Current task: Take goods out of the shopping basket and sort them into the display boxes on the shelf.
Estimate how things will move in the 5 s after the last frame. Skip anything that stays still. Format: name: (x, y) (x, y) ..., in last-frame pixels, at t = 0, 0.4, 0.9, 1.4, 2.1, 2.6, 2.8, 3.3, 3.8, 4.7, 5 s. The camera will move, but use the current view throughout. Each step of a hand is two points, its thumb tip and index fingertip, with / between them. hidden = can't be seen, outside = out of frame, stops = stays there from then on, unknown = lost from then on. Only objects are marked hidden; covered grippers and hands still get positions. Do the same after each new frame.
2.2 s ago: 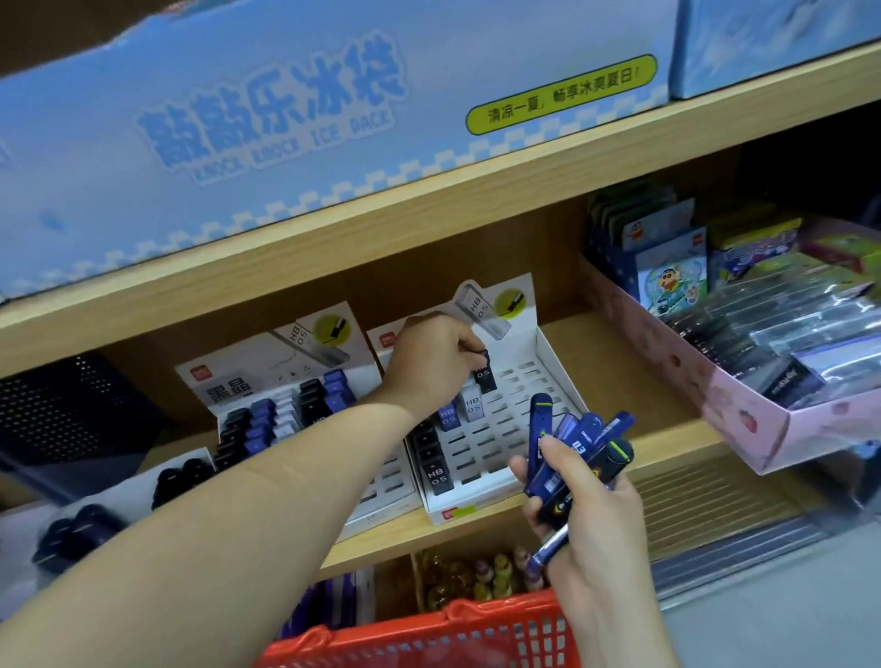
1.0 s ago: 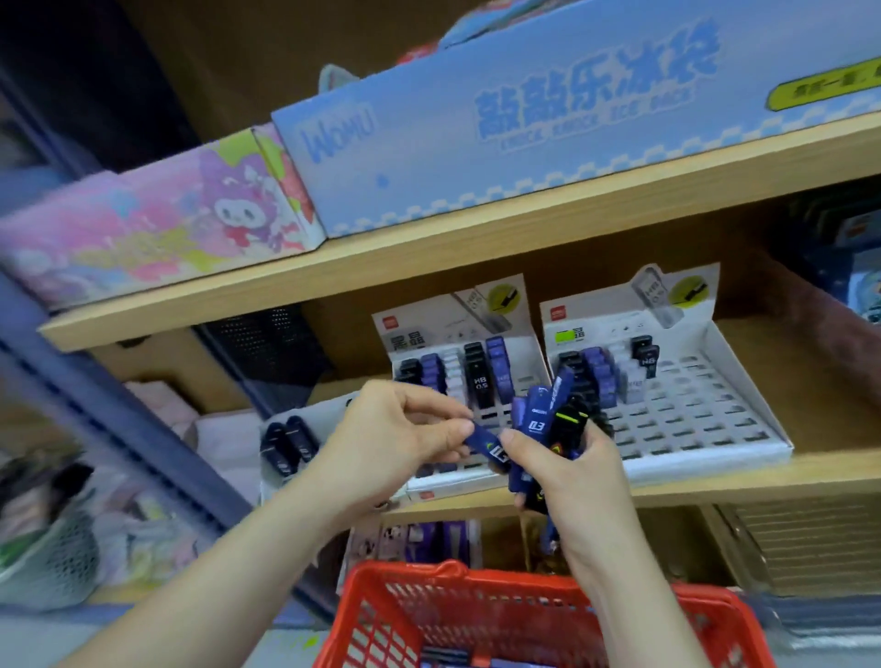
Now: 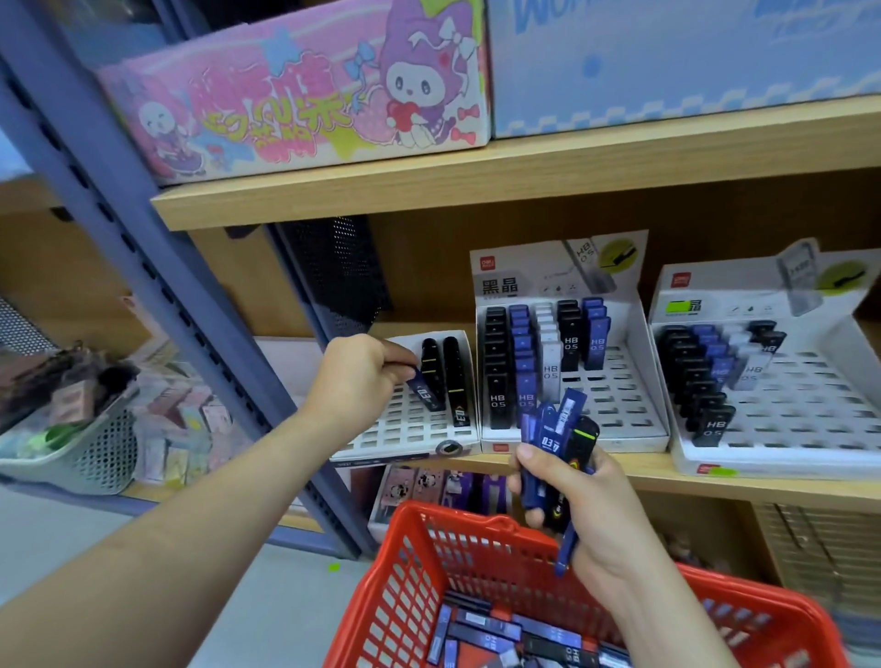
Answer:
bunch of pencil lead cases: (562, 448) (549, 448) (535, 443) (553, 472) (569, 435) (549, 458) (544, 463) (592, 452) (585, 459) (506, 462) (455, 460)
dark blue rounded lead case: hidden hidden hidden (526, 466) (511, 405) (501, 458) (492, 464) (413, 390) (431, 398) (431, 395) (424, 359)
dark blue rounded lead case: hidden hidden (529, 415) (502, 378) (561, 408) (534, 428) (527, 437) (579, 440) (569, 446) (496, 463) hidden
left hand: (402, 363)/(414, 358) (425, 368)/(432, 366) (476, 336)/(489, 336) (479, 341)/(477, 351) (532, 452)/(503, 455) (490, 391)/(497, 385) (478, 419)/(487, 416) (400, 373)/(405, 367) (422, 387)/(427, 372) (421, 387)/(427, 374) (400, 346)/(414, 337)
right hand: (511, 451)/(514, 448) (499, 453)/(510, 449) (486, 456)/(495, 446) (494, 472)/(506, 462) (526, 416)/(521, 409) (495, 455)/(485, 450) (479, 464)/(480, 459) (551, 423)/(547, 420) (541, 433)/(532, 425) (470, 461)/(474, 446) (435, 468)/(444, 404)

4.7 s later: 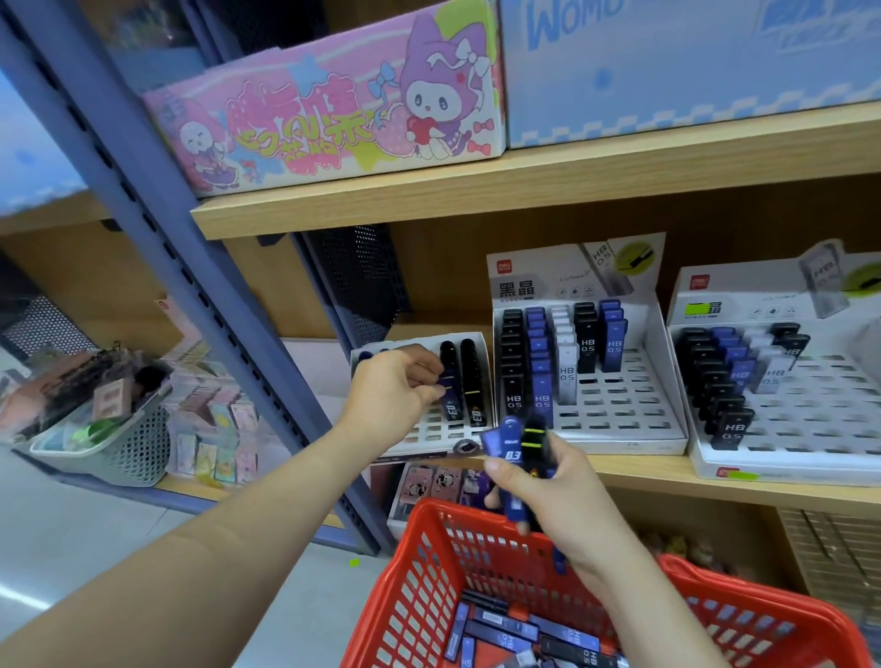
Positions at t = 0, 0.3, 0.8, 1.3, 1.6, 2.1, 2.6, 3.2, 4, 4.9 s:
bunch of pencil lead cases: (522, 461) (472, 458) (475, 456) (478, 454) (479, 450) (479, 449) (462, 452) (471, 441) (494, 445) (502, 437)
dark blue rounded lead case: (449, 384) (449, 384) (449, 384) (449, 384) (449, 384) (449, 384) (448, 383) (402, 364) (408, 366) (411, 368)
dark blue rounded lead case: (449, 395) (442, 361) (385, 374) (388, 379) stops
dark blue rounded lead case: (512, 461) hidden hidden hidden hidden hidden hidden hidden (489, 437) (495, 427)
left hand: (439, 388)/(445, 375) (419, 347)/(433, 339) (367, 359)/(376, 353) (368, 367)/(383, 356) (366, 363)/(381, 353) (382, 359)/(398, 344) (434, 365)/(448, 350) (391, 347)/(399, 334) (393, 349)/(396, 342) (408, 340)/(408, 343)
right hand: (487, 459)/(490, 445) (452, 466)/(462, 404) (462, 468)/(460, 406) (462, 465)/(463, 411) (462, 462)/(460, 424) (460, 461)/(461, 432) (449, 460)/(452, 404) (441, 446)/(446, 432) (455, 433)/(460, 433) (463, 422)/(476, 420)

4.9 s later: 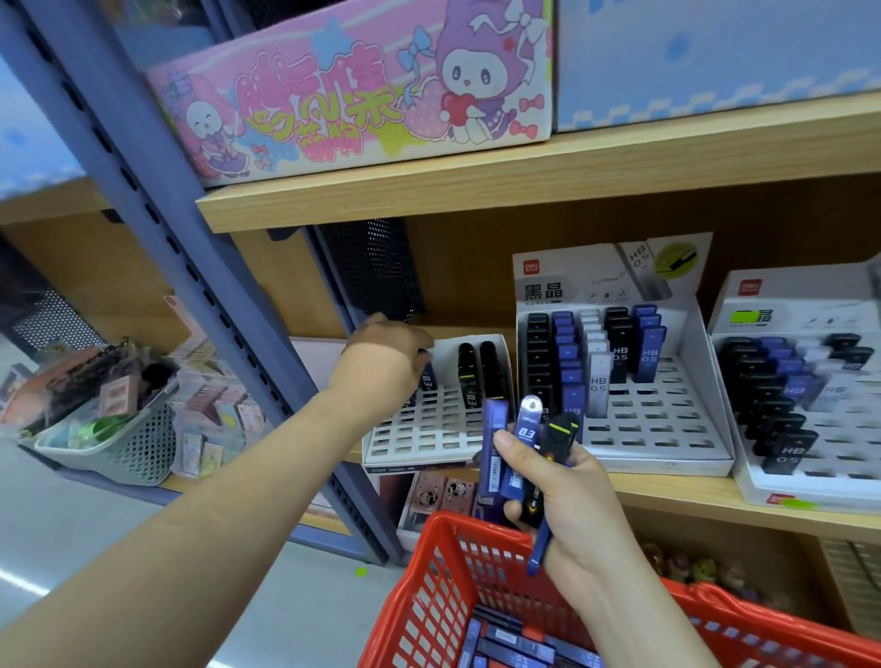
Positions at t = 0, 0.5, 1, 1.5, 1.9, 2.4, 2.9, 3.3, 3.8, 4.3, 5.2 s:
bunch of pencil lead cases: (531, 455) (603, 448) outside outside outside outside (687, 441) (650, 482) (556, 496) (522, 482) (465, 472)
dark blue rounded lead case: (523, 443) (593, 423) outside outside outside outside (654, 469) (596, 466) (413, 407) (383, 388) (379, 395)
purple HB lead case: (493, 452) (547, 450) (712, 380) (822, 383) (810, 403) (807, 404) (803, 404) (803, 404) (803, 404) (803, 404) hidden
dark blue rounded lead case: hidden hidden hidden hidden hidden hidden hidden (670, 588) (573, 584) (542, 574) (513, 540)
left hand: (425, 343)/(425, 347) (535, 411)/(555, 397) (691, 334)/(685, 324) (836, 364)/(825, 351) (829, 374)/(818, 375) outside (595, 423)/(610, 417) (551, 448)/(567, 416) (399, 356)/(404, 355) (368, 363)/(374, 357) (365, 380)/(372, 370)
right hand: (488, 437)/(502, 435) (550, 432)/(538, 419) (865, 394)/(852, 383) outside outside outside (609, 445)/(624, 451) (591, 463)/(585, 464) (518, 442)/(501, 457) (479, 446)/(476, 457) (450, 472)/(453, 422)

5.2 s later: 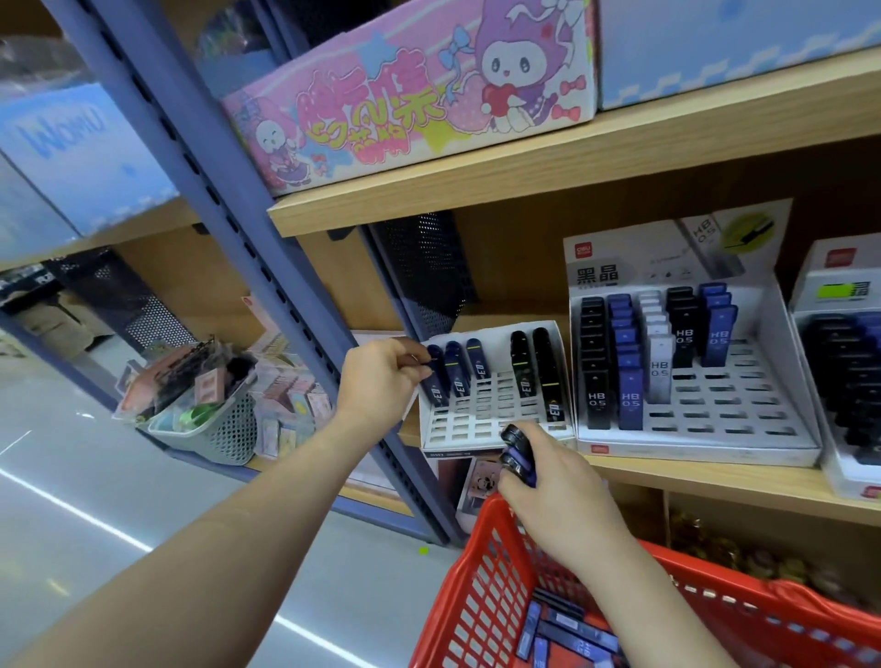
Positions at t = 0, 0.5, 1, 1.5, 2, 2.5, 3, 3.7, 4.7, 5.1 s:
bunch of pencil lead cases: (519, 456) (563, 453) (627, 413) (588, 411) (565, 451) (555, 497) (546, 492) (532, 480) (602, 461) (623, 458)
dark blue rounded lead case: (568, 522) (552, 505) (538, 469) (506, 422) (425, 390) (435, 395) (431, 394) (433, 393) hidden hidden
black rounded lead case: hidden hidden hidden hidden hidden hidden hidden (515, 444) (490, 373) (520, 379)
black rounded lead case: hidden hidden hidden hidden hidden hidden hidden hidden (578, 429) (595, 423)
purple HB lead case: hidden hidden hidden hidden hidden hidden hidden (543, 448) (615, 442) (644, 441)
left hand: (420, 368)/(426, 358) (487, 401)/(478, 408) (515, 499)/(525, 489) (487, 410)/(490, 406) (412, 365)/(414, 364) (422, 374)/(425, 369) (419, 374)/(419, 361) (432, 389)/(432, 371) (458, 348)/(470, 334) (499, 358)/(508, 348)
right hand: (504, 455)/(506, 407) (542, 388)/(534, 402) (606, 355)/(625, 365) (527, 413)/(539, 411) (515, 421)/(528, 460) (517, 475)/(529, 459) (508, 470)/(492, 432) (490, 471)/(475, 436) (567, 436)/(552, 441) (584, 429)/(577, 425)

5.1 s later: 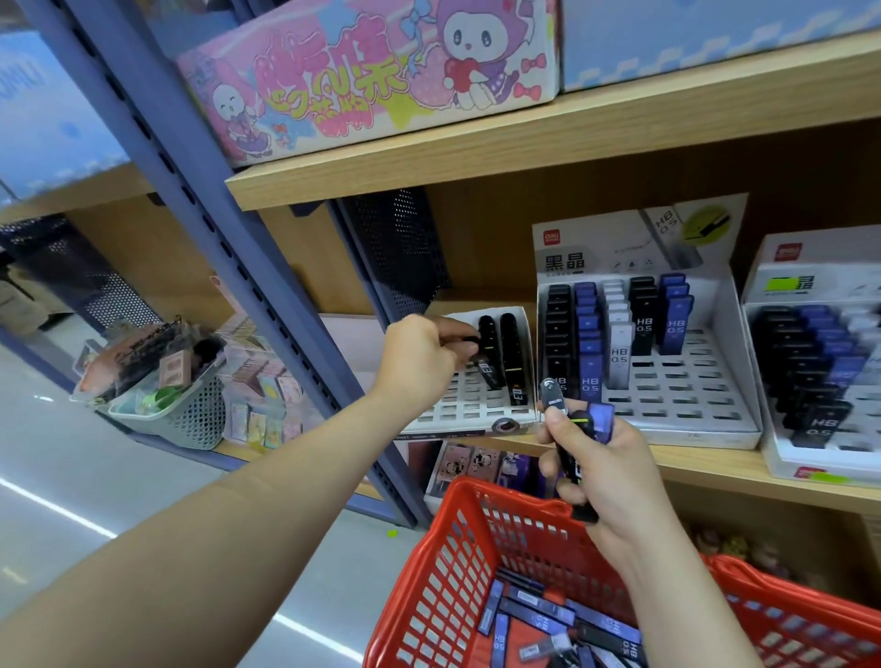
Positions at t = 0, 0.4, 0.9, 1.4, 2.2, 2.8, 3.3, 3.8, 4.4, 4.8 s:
bunch of pencil lead cases: (580, 441) (580, 442) (581, 443) (561, 457) (548, 449) (555, 453) (556, 450) (555, 447) (557, 438) (559, 426)
black rounded lead case: (555, 406) (547, 402) (542, 406) (519, 408) (438, 330) (462, 341) (470, 343) (468, 344) hidden hidden
black rounded lead case: hidden hidden hidden (559, 482) (540, 453) (546, 450) (546, 447) (543, 438) (544, 426) (527, 407)
purple HB lead case: (600, 424) (601, 426) (603, 420) (580, 429) (562, 433) (570, 453) (569, 453) (568, 451) (571, 445) (580, 432)
left hand: (466, 343)/(475, 333) (484, 352)/(489, 342) (463, 357)/(479, 342) (466, 353)/(486, 335) (411, 307)/(420, 301) (454, 317)/(458, 308) (461, 317)/(474, 311) (454, 320)/(467, 318) (486, 351)/(497, 349) (483, 353)/(491, 346)
right hand: (544, 412)/(538, 408) (540, 410)/(540, 405) (539, 410)/(540, 393) (525, 418)/(512, 405) (517, 417)/(508, 397) (537, 406)/(512, 395) (531, 406)/(503, 400) (524, 415)/(496, 404) (528, 420)/(509, 403) (521, 411)/(520, 406)

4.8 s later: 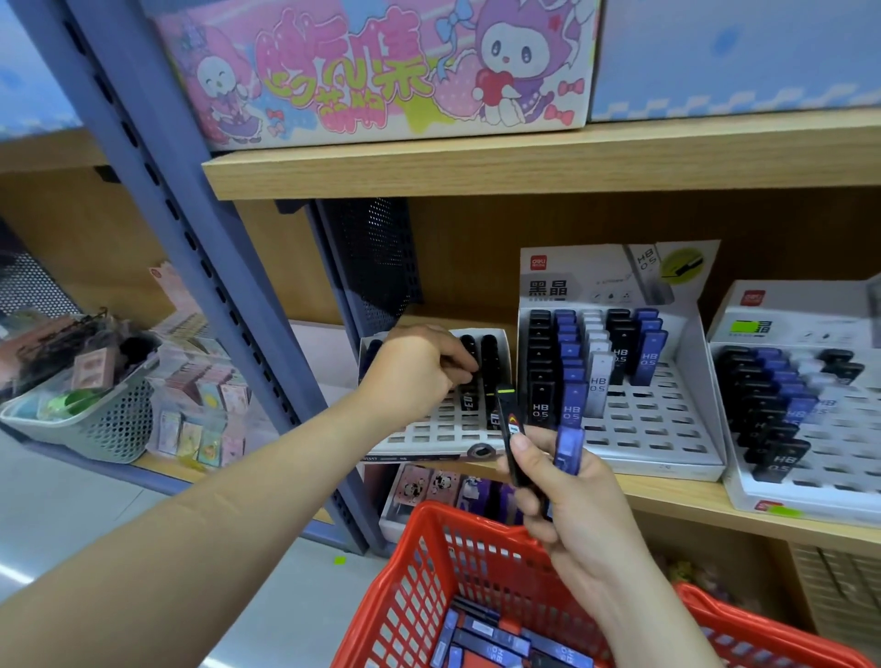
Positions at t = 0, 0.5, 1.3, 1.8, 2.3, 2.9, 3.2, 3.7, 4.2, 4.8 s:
black rounded lead case: (512, 434) (486, 416) (470, 405) (470, 400) hidden hidden hidden hidden (463, 390) (463, 390)
purple HB lead case: (566, 461) (545, 446) (551, 454) (548, 453) (566, 439) (794, 379) (831, 416) (809, 433) stops
left hand: (464, 373)/(472, 368) (473, 381)/(482, 366) (472, 384)/(477, 371) (466, 375)/(476, 362) (554, 404)/(569, 385) (746, 345)/(766, 331) (824, 384)/(813, 366) (797, 395)/(803, 399) (760, 443)/(778, 434) outside
right hand: (508, 439)/(504, 432) (494, 422)/(493, 413) (547, 418)/(515, 411) (540, 419)/(509, 416) (561, 437)/(530, 425) outside/(864, 435) (838, 494)/(852, 468) (803, 492)/(836, 460) (867, 488)/(862, 455) outside

